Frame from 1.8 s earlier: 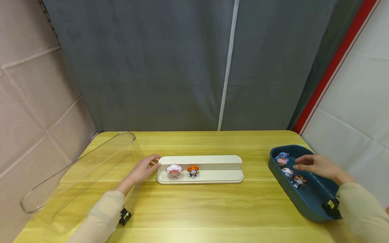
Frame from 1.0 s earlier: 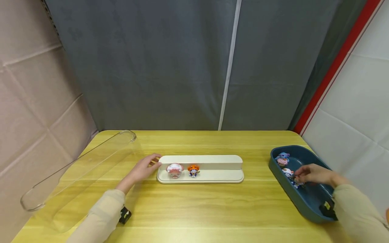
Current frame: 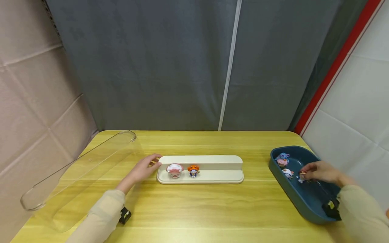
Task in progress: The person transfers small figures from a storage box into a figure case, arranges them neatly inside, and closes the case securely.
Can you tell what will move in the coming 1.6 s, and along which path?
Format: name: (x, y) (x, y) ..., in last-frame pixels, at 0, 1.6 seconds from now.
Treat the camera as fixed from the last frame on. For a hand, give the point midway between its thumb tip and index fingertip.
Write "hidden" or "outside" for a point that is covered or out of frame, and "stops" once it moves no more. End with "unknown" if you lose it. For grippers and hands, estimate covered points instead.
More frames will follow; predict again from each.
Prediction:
small figure with orange-brown hair: (303, 177) (279, 150)
right hand: (303, 176) (277, 149)

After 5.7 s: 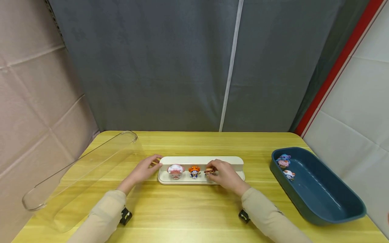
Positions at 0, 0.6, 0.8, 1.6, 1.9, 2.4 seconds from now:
right hand: (206, 174) (206, 173) (207, 173) (217, 163) (227, 153) (252, 139)

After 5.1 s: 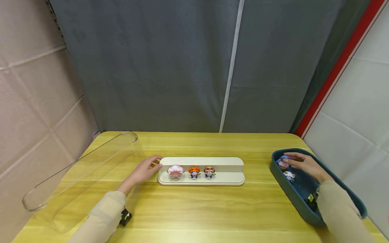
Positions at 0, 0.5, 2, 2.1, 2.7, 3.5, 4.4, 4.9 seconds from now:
blue and pink figure: (284, 162) (284, 162) (293, 154) (295, 153) (291, 146) (267, 147) (237, 161) (228, 167)
right hand: (288, 158) (286, 161) (295, 154) (296, 152) (294, 145) (265, 147) (234, 161) (226, 167)

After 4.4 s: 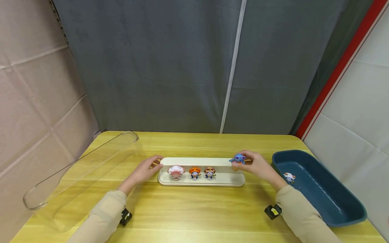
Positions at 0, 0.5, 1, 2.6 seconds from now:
blue and pink figure: (238, 161) (229, 167) (227, 170) (225, 170)
right hand: (235, 162) (227, 168) stops

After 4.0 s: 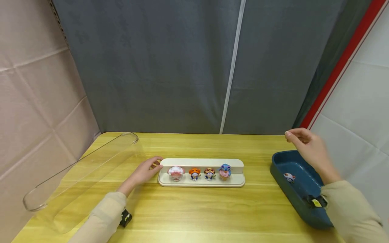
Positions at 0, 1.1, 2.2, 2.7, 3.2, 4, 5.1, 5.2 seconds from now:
small white-headed figure: (290, 178) (290, 178) (289, 178) (289, 177) (292, 174) (290, 163) (252, 164) (250, 166)

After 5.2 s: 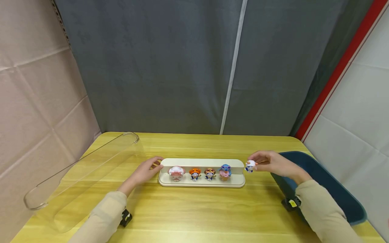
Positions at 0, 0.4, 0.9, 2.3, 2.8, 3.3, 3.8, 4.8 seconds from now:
small white-headed figure: (250, 166) (242, 172) (239, 176) stops
right hand: (251, 166) (243, 171) (240, 176) (238, 174) (246, 166) (251, 160) (249, 173) (244, 182)

